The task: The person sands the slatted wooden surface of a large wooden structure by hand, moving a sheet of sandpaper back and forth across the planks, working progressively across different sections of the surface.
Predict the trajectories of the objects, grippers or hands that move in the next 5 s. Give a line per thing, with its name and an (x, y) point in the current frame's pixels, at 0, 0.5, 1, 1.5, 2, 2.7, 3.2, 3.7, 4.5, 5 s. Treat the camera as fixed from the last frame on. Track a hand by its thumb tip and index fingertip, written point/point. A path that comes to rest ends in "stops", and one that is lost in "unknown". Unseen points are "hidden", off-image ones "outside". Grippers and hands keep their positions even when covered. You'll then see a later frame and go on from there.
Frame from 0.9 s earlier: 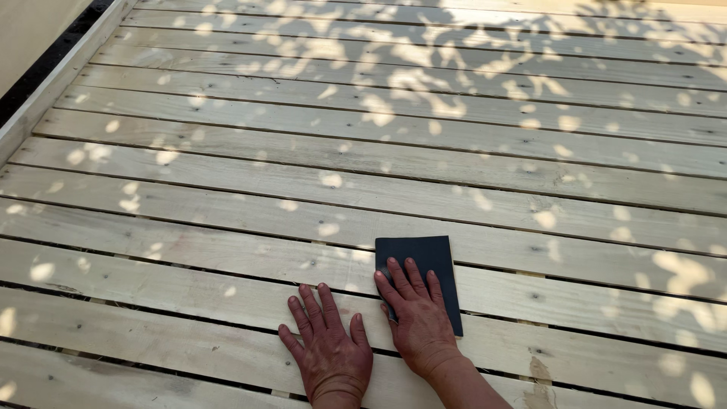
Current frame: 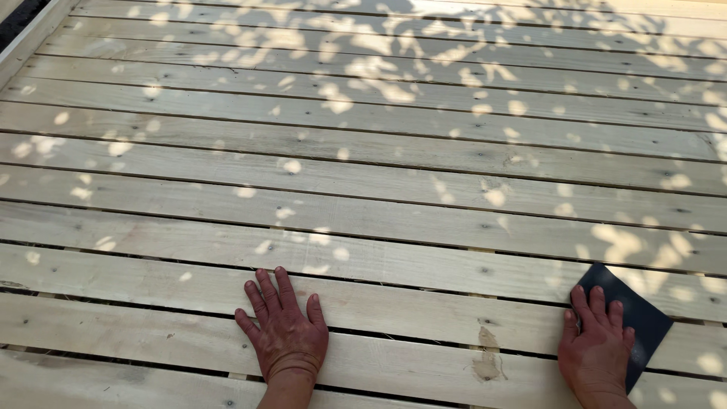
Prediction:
dark sandpaper sheet: (616, 325) (586, 324) (479, 321) (361, 309) (344, 284) (369, 340) (380, 337) (351, 332) (282, 279) (275, 271)
left hand: (313, 296)/(276, 267) (312, 293)/(275, 265) (305, 297)/(279, 259) (283, 311)/(260, 276) (285, 309)/(255, 277) (286, 312)/(264, 276) (282, 305)/(254, 272) (247, 316)/(210, 285) (246, 314)/(218, 285) (247, 315)/(220, 284)
right hand: (562, 308)/(571, 281) (533, 322)/(536, 290) (443, 337)/(435, 299) (336, 335)/(328, 296) (317, 310)/(306, 271) (337, 380)/(325, 326) (342, 371)/(344, 329) (331, 361)/(308, 317) (258, 310)/(239, 278) (250, 300)/(233, 269)

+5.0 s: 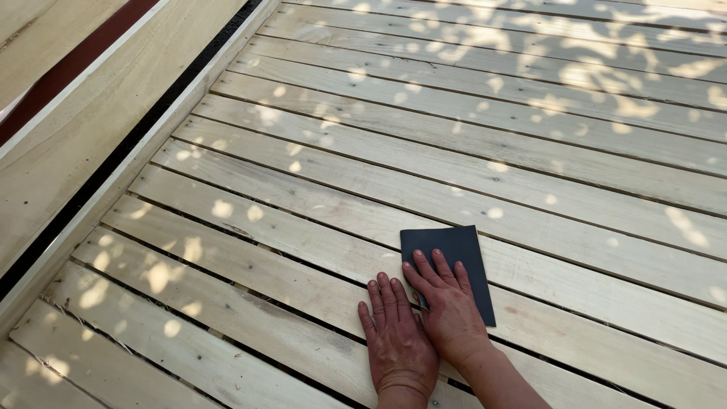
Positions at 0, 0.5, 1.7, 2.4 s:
dark sandpaper sheet: (446, 276) (464, 290) (388, 262) (413, 271)
left hand: (417, 315)/(392, 276) (412, 312)/(388, 276) (347, 294)/(313, 268) (350, 294)/(316, 265)
right hand: (417, 299)/(403, 264) (436, 312)/(424, 273) (367, 294)/(352, 262) (404, 306)/(364, 279)

